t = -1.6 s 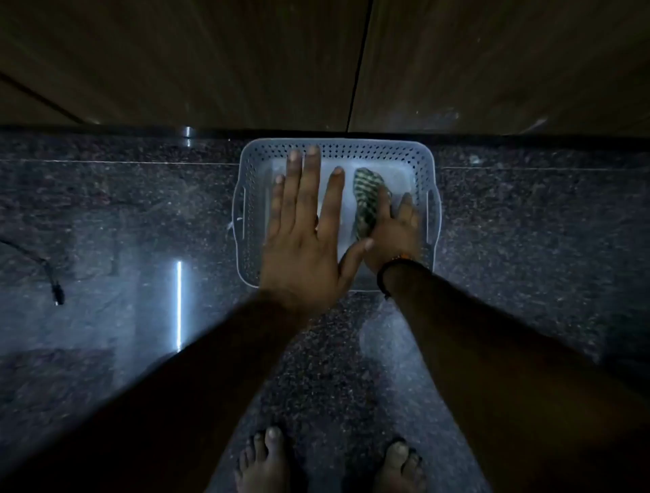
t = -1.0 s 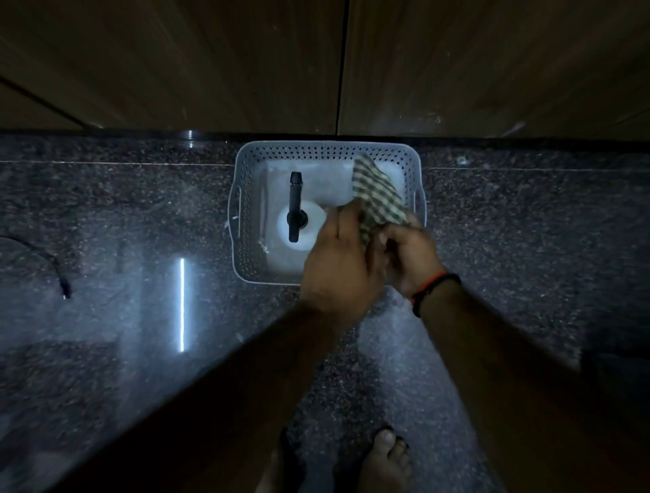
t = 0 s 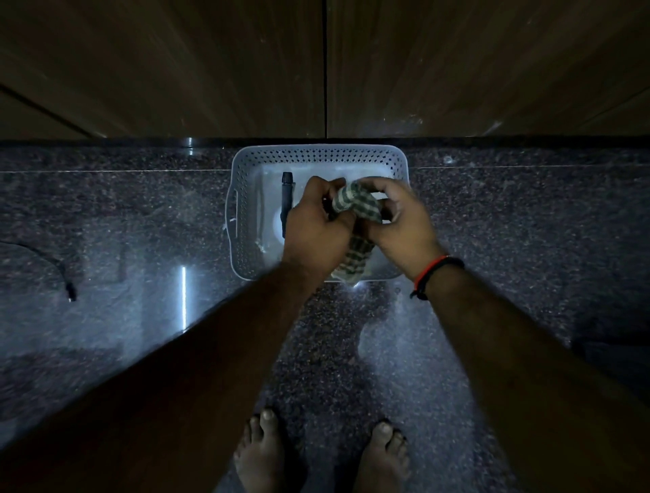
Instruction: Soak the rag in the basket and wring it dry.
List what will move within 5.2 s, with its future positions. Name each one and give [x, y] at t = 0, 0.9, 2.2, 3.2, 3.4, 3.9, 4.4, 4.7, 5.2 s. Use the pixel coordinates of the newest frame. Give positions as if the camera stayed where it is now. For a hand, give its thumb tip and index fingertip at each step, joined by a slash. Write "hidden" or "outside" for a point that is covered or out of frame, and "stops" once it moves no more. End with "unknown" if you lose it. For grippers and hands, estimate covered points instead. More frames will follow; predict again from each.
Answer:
green checkered rag: [359, 215] [388, 224] [361, 230] [362, 216] [362, 214] [359, 214] [368, 235] [374, 214] [380, 231]
left hand: [347, 212]/[340, 201] [387, 241]/[376, 204] [346, 203]/[344, 220] [351, 239]/[349, 198] [354, 238]/[352, 190] [353, 238]/[357, 188] [353, 244]/[348, 177] [362, 236]/[334, 176] [371, 242]/[377, 219]
right hand: [350, 217]/[356, 184] [402, 201]/[398, 198] [364, 234]/[367, 234] [377, 233]/[355, 199] [383, 236]/[364, 202] [361, 243]/[350, 182] [363, 242]/[367, 172] [394, 232]/[405, 170] [412, 211]/[411, 177]

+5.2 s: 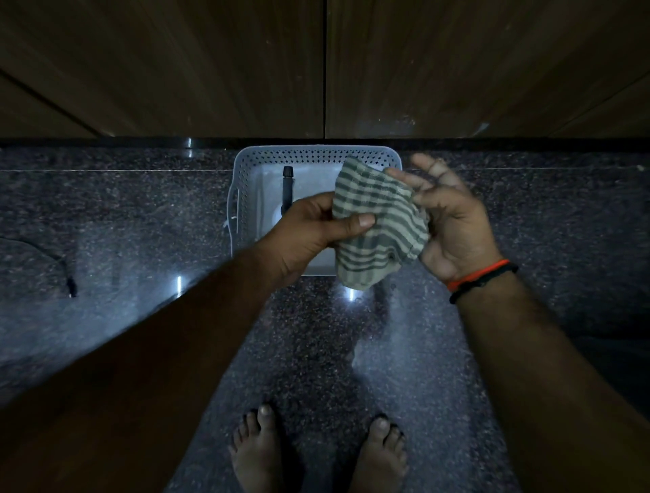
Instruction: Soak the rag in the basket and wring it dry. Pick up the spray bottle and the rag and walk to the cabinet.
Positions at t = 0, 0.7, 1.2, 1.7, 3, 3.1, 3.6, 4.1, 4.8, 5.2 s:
green checkered rag: [376, 222] [351, 223] [358, 221] [377, 224] [362, 218] [368, 216] [647, 219] outside hidden outside
white spray bottle with black trigger: [285, 210] [285, 210] [285, 210] [295, 215] [302, 220] [305, 218] [517, 251] hidden hidden hidden
left hand: [368, 224]/[373, 206] [358, 200]/[346, 187] [325, 194]/[290, 176] [312, 196]/[287, 185] [329, 197]/[310, 172] [333, 193]/[319, 178] [586, 184]/[533, 179] unknown
right hand: [405, 198]/[404, 167] [366, 197]/[347, 198] [356, 216]/[354, 201] [373, 226]/[375, 210] [359, 215]/[363, 197] [365, 211]/[368, 193] outside/[648, 189] outside unknown

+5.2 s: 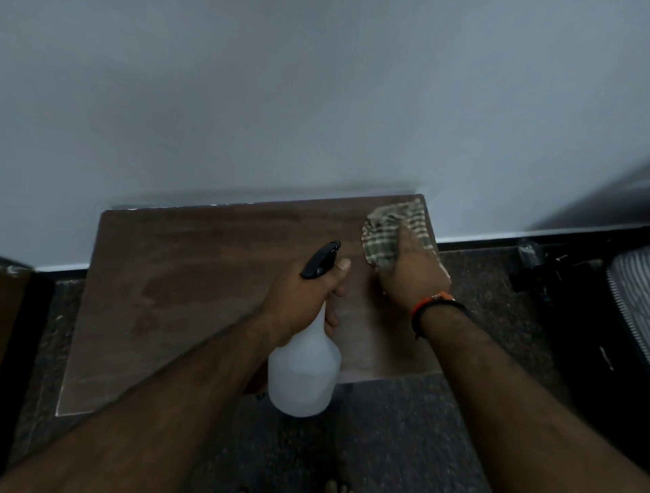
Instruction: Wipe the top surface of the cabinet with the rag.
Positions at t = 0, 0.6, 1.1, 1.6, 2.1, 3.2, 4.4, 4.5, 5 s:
green checkered rag: [400, 242] [398, 243] [408, 241] [409, 241] [415, 245] [344, 229] [202, 237] [186, 238] [137, 243]
white spray bottle with black trigger: [308, 346] [314, 327] [318, 313] [299, 325] [297, 330] [226, 346] [54, 395] [47, 397] [25, 405]
left hand: [346, 262]/[343, 283] [350, 247]/[350, 266] [350, 233]/[349, 258] [338, 243]/[335, 270] [340, 250]/[338, 267] [254, 256]/[260, 278] [67, 288]/[88, 311] [59, 290]/[79, 312] [30, 298]/[53, 318]
right hand: [375, 265]/[404, 224] [371, 248]/[379, 219] [373, 242]/[390, 212] [374, 240]/[398, 210] [384, 237]/[412, 213] [313, 228]/[331, 199] [169, 243]/[184, 208] [153, 246]/[166, 210] [105, 257]/[104, 222]

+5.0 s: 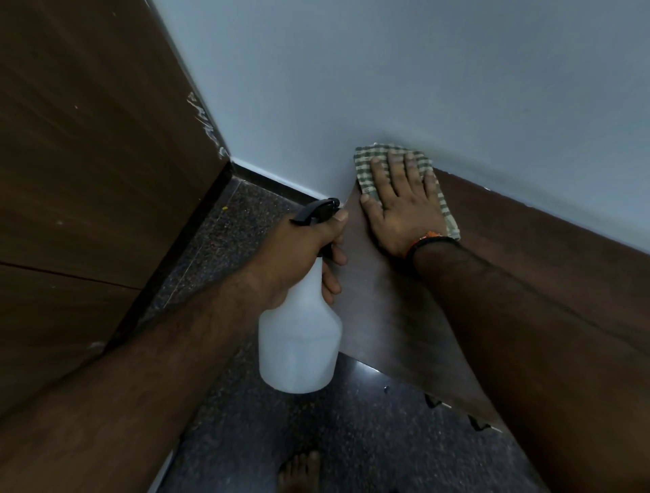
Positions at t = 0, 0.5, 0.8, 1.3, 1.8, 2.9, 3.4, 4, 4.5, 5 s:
green checkered rag: [402, 193] [380, 221] [359, 260] [372, 301] [463, 319] outside outside outside [590, 423] [455, 362]
white spray bottle with black trigger: [303, 313] [288, 362] [280, 388] [310, 406] [386, 424] [628, 489] outside outside outside outside
left hand: [347, 212]/[344, 239] [330, 256]/[329, 282] [320, 274]/[321, 302] [351, 294]/[350, 308] [437, 315]/[432, 345] outside outside [618, 461]/[592, 481] [527, 435]/[506, 456] [408, 391]/[399, 414]
right hand: [369, 193]/[379, 157] [349, 231]/[352, 193] [326, 282]/[327, 241] [330, 340]/[326, 293] [426, 332]/[440, 286] outside outside outside [549, 407]/[577, 372] [416, 356]/[444, 319]

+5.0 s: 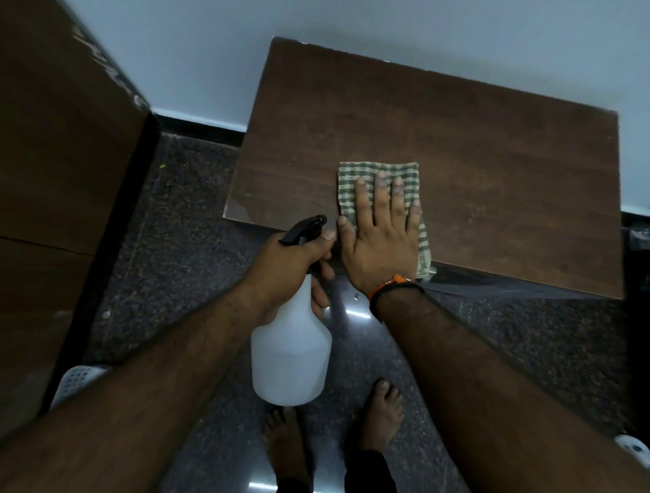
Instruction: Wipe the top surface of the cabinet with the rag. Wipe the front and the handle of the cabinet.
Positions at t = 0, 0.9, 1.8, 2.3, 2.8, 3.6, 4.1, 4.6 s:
green checkered rag: [382, 215] [286, 196] [276, 212] [388, 235] [466, 260] [462, 259] [467, 266] [424, 279]
white spray bottle with black trigger: [294, 327] [174, 355] [224, 358] [330, 375] [409, 388] [368, 375] [353, 363] [346, 368]
left hand: [334, 231]/[333, 257] [209, 250]/[216, 275] [254, 258]/[262, 280] [367, 280]/[366, 298] [448, 303]/[442, 319] [404, 312]/[400, 317] [382, 316]/[376, 320] [374, 326]/[368, 329]
right hand: [347, 218]/[366, 182] [249, 202]/[265, 163] [271, 243]/[248, 226] [392, 261]/[356, 245] [467, 282]/[430, 260] [454, 280]/[436, 249] [441, 281]/[454, 253] [404, 296]/[416, 274]

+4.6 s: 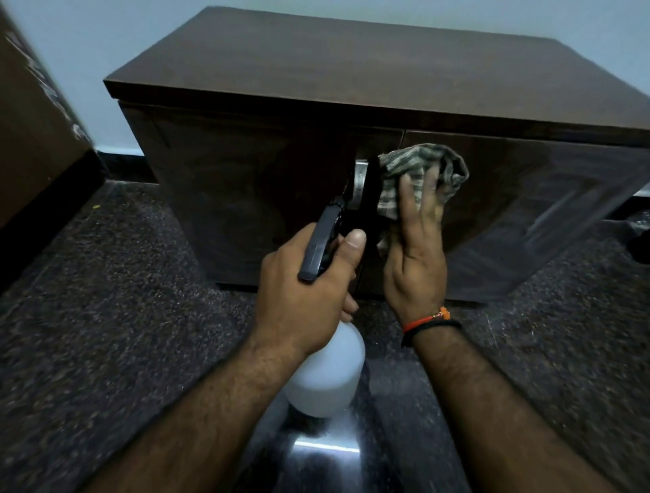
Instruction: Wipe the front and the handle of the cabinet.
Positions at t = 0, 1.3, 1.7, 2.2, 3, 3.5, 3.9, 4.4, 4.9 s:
green checkered rag: [418, 185] [369, 208] [349, 165] [248, 159] [295, 198] [366, 163] [389, 171] [521, 176] [454, 203]
white spray bottle with black trigger: [324, 344] [291, 369] [260, 365] [210, 354] [229, 355] [329, 335] [380, 339] [405, 339] [392, 353]
left hand: [357, 231]/[349, 253] [325, 255]/[320, 265] [287, 249]/[285, 263] [226, 236]/[231, 256] [241, 246]/[248, 259] [350, 228]/[348, 242] [406, 236]/[397, 247] [431, 243]/[423, 254] [419, 260]/[409, 269]
right hand: [400, 235]/[405, 175] [353, 250]/[359, 198] [326, 187]/[323, 133] [207, 201]/[194, 149] [291, 225]/[255, 202] [381, 194]/[371, 150] [403, 197]/[392, 174] [509, 211]/[539, 164] [438, 252]/[454, 193]

